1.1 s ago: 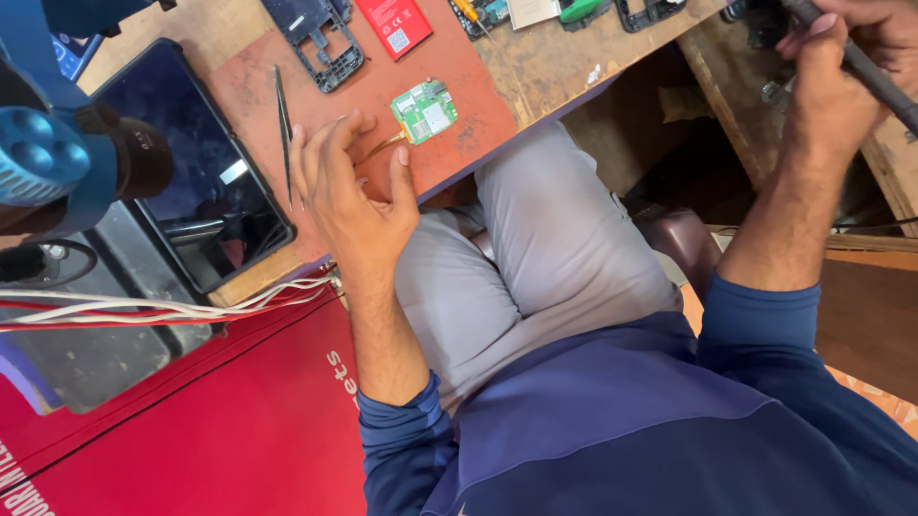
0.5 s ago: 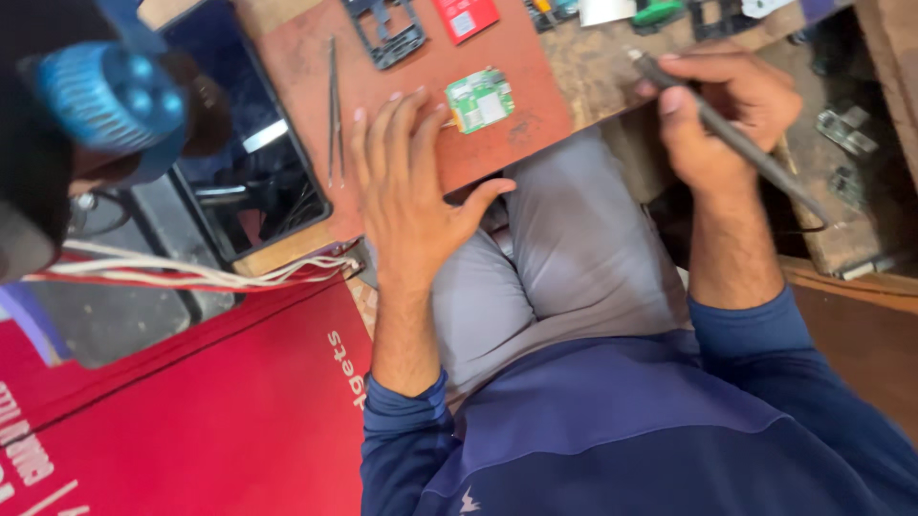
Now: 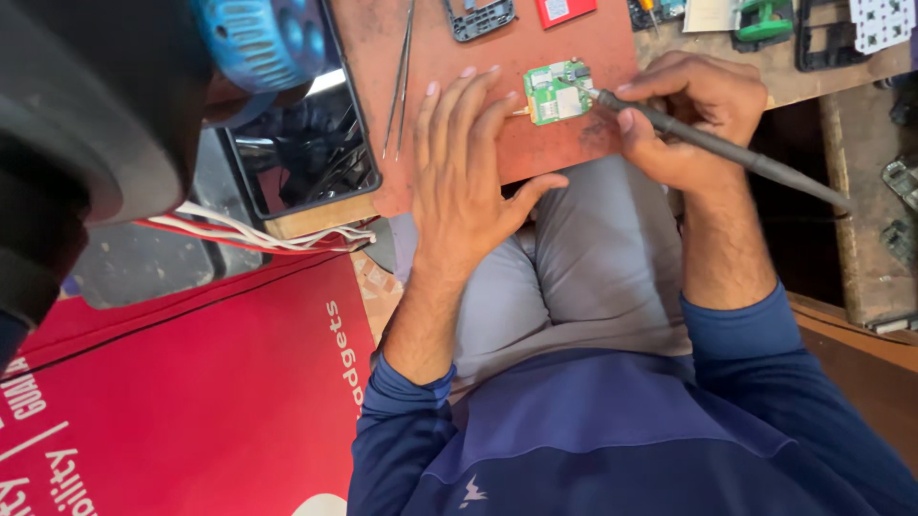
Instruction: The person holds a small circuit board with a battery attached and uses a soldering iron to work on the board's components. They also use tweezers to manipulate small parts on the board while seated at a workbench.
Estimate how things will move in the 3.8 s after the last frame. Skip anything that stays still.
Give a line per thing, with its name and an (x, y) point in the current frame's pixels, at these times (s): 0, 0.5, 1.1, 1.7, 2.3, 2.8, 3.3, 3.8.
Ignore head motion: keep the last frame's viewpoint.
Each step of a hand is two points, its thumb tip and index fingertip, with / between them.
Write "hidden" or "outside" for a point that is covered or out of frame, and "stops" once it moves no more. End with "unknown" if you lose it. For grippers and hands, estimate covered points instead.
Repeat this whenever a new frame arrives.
black soldering iron: (703, 140) (687, 144) (685, 135) (688, 132) (685, 136) (668, 154) stops
left hand: (567, 178)/(508, 98) (549, 181)/(521, 104) (543, 173)/(536, 105) stops
right hand: (620, 103)/(629, 88) (599, 106)/(607, 94) (598, 105)/(607, 92) (604, 100)/(609, 91) (597, 100)/(603, 90) (589, 106)/(600, 98) stops

